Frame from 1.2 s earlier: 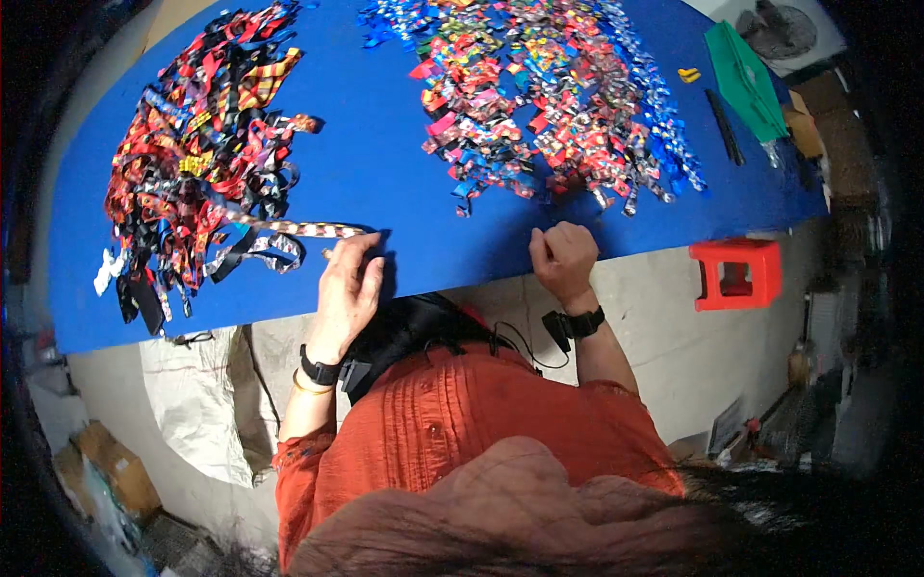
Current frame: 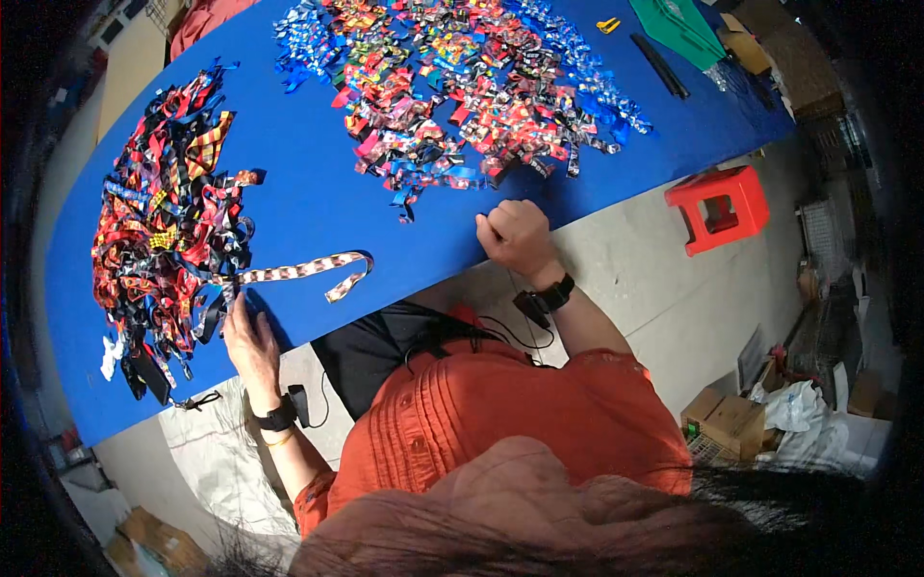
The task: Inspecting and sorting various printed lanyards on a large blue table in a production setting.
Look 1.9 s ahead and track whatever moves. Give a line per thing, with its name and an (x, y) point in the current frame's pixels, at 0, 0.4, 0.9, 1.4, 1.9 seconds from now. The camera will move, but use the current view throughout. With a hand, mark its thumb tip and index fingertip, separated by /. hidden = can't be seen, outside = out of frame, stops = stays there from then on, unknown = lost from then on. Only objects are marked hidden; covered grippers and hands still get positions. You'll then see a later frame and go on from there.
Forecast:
left hand: (256, 315)/(239, 292) (255, 310)/(240, 292) (312, 298)/(305, 273) (314, 295)/(308, 272) (307, 296)/(298, 272)
right hand: (482, 218)/(501, 232) (480, 219)/(499, 232) (510, 205)/(526, 209) (537, 187)/(544, 176) (545, 185)/(546, 172)

